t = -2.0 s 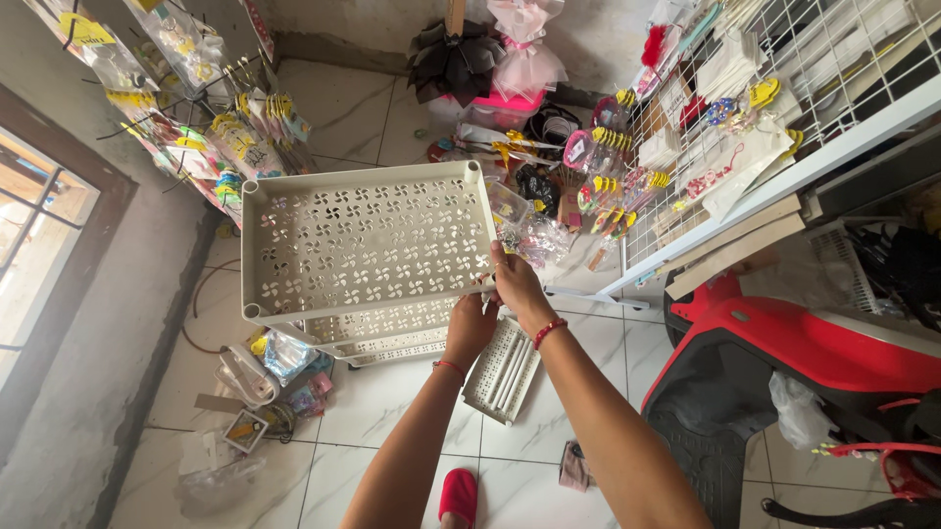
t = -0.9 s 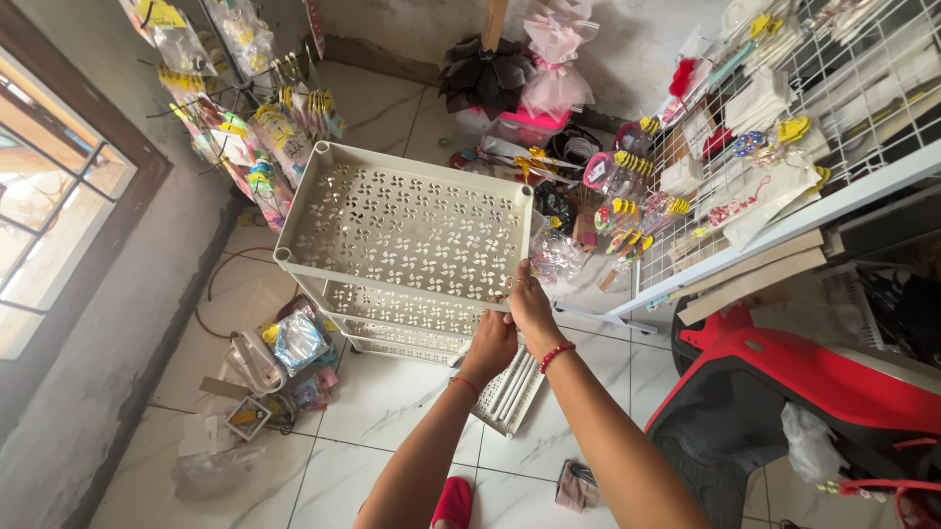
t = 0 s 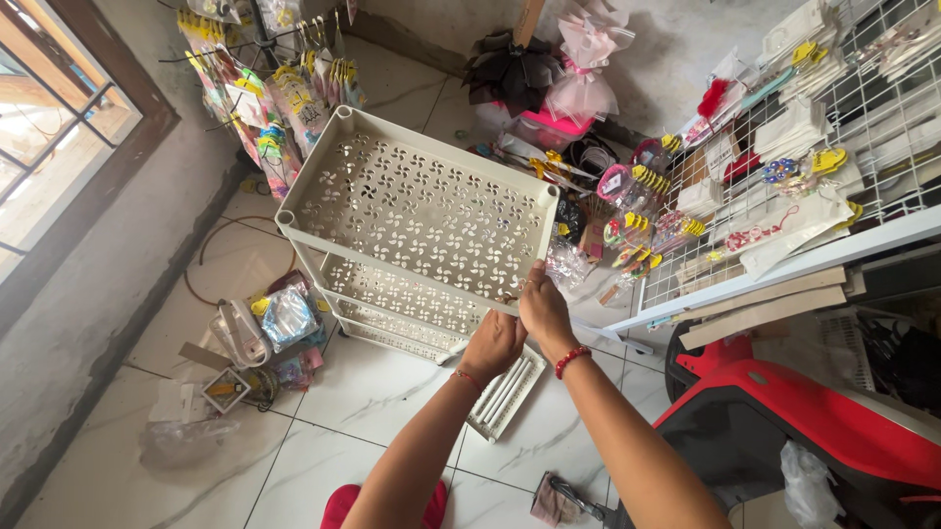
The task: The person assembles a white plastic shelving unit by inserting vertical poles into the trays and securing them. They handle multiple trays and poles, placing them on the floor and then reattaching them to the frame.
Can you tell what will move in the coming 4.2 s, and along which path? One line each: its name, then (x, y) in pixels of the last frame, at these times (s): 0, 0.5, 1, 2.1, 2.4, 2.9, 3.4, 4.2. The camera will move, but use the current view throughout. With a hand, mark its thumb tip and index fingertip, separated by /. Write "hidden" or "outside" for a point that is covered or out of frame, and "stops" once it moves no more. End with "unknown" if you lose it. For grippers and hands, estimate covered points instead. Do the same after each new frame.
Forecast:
left hand: (523, 321)/(516, 308) (504, 301)/(519, 308) (508, 287)/(521, 289) (517, 293)/(526, 295) (513, 293)/(522, 296) (518, 289)/(527, 291) (511, 290)/(523, 299) (504, 298)/(504, 301)
right hand: (538, 260)/(527, 284) (538, 258)/(523, 276) (537, 259)/(514, 285) (536, 275)/(522, 287) (533, 276)/(524, 289) (537, 276)/(523, 286) (528, 274)/(522, 292) (520, 282)/(543, 278)

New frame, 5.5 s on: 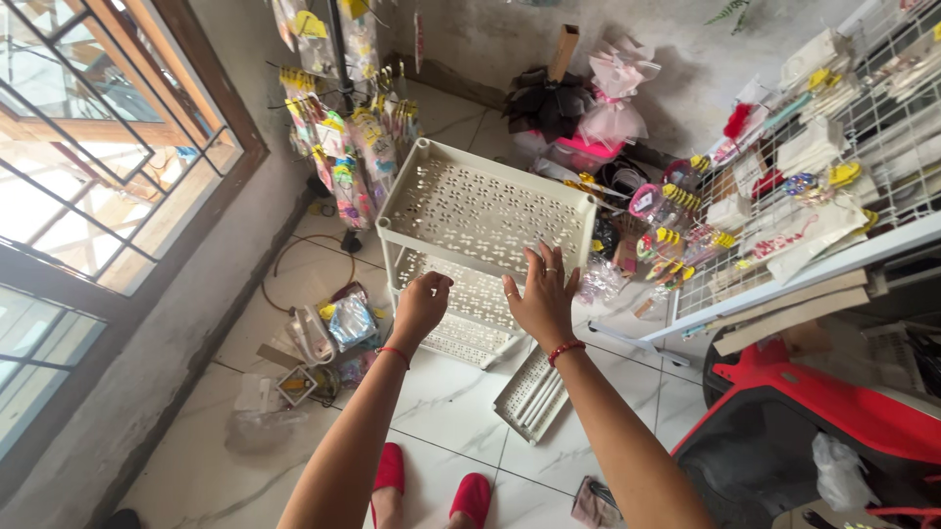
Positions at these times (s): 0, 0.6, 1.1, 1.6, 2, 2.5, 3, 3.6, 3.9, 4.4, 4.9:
left hand: (445, 281)/(447, 283) (391, 255)/(375, 243) (396, 240)/(391, 223) (391, 249)/(389, 236) (394, 255)/(392, 242) (394, 263)/(391, 243) (389, 232)/(408, 246) (386, 230)/(408, 243) (404, 244)/(409, 227) (407, 244)/(416, 240) (409, 247)/(416, 246)
right hand: (506, 281)/(528, 252) (437, 265)/(451, 235) (428, 263)/(436, 232) (425, 264)/(430, 242) (393, 254)/(392, 219) (390, 245)/(385, 234) (383, 254)/(396, 234) (379, 245)/(400, 240) (386, 245)/(401, 240) (391, 247)/(405, 243) (381, 252)/(398, 242)

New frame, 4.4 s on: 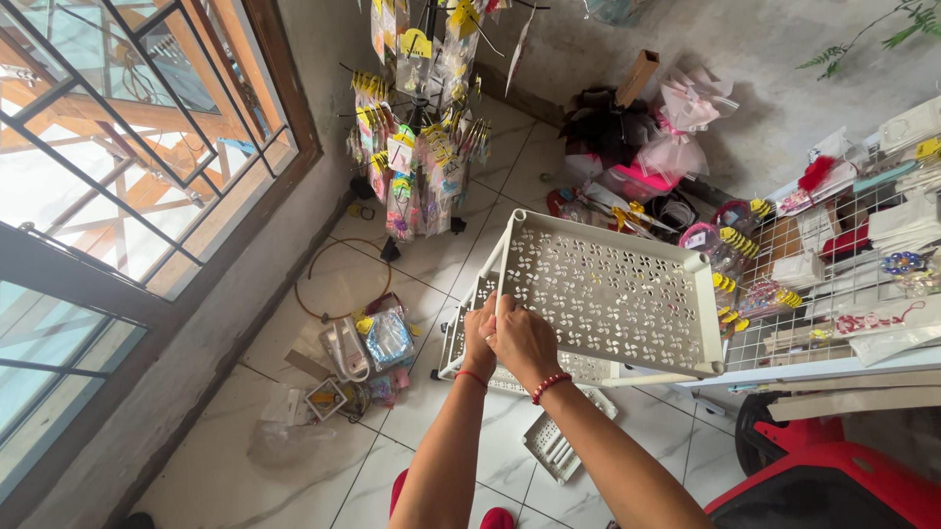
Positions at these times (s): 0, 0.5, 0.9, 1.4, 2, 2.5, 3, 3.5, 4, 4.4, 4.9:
left hand: (500, 306)/(507, 301) (500, 309)/(505, 305) (496, 315)/(506, 323) (514, 337)/(508, 327) (516, 330)/(507, 322) (512, 329)/(505, 324) (508, 331)/(505, 317) (481, 315)/(493, 310) (482, 288)/(498, 315) (490, 292)/(501, 312) (497, 302)/(502, 307)
right hand: (493, 318)/(508, 315) (485, 327)/(506, 317) (492, 332)/(491, 294) (498, 331)/(498, 318) (494, 331)/(494, 322) (491, 325)/(493, 326) (507, 321)/(491, 286) (489, 324)/(513, 320) (487, 305)/(506, 315) stops

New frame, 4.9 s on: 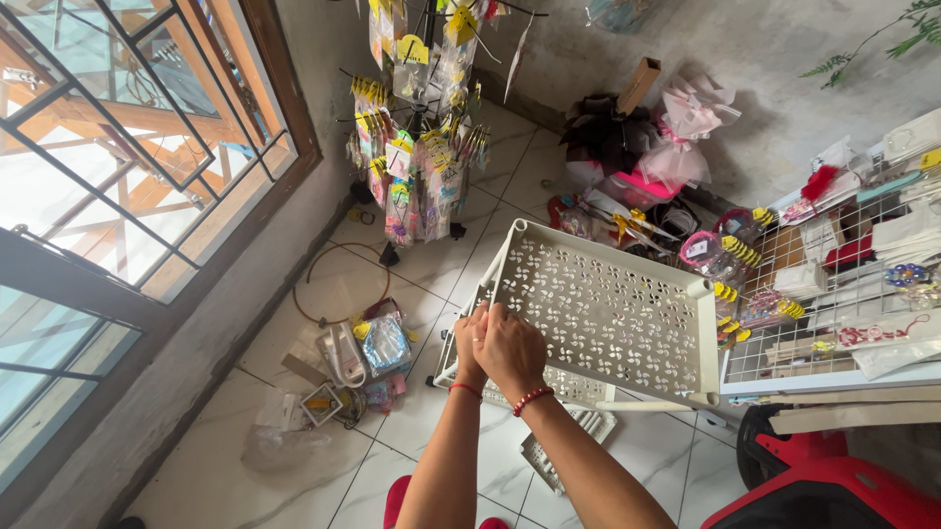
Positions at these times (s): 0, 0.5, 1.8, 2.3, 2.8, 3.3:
white plastic shelving unit with perforated trays: (598, 323) (591, 306) stops
right hand: (484, 317)/(496, 326) (483, 325)/(498, 330) (481, 329)/(497, 329) (483, 328)/(498, 329) (487, 331)/(501, 331) (487, 336)/(501, 336)

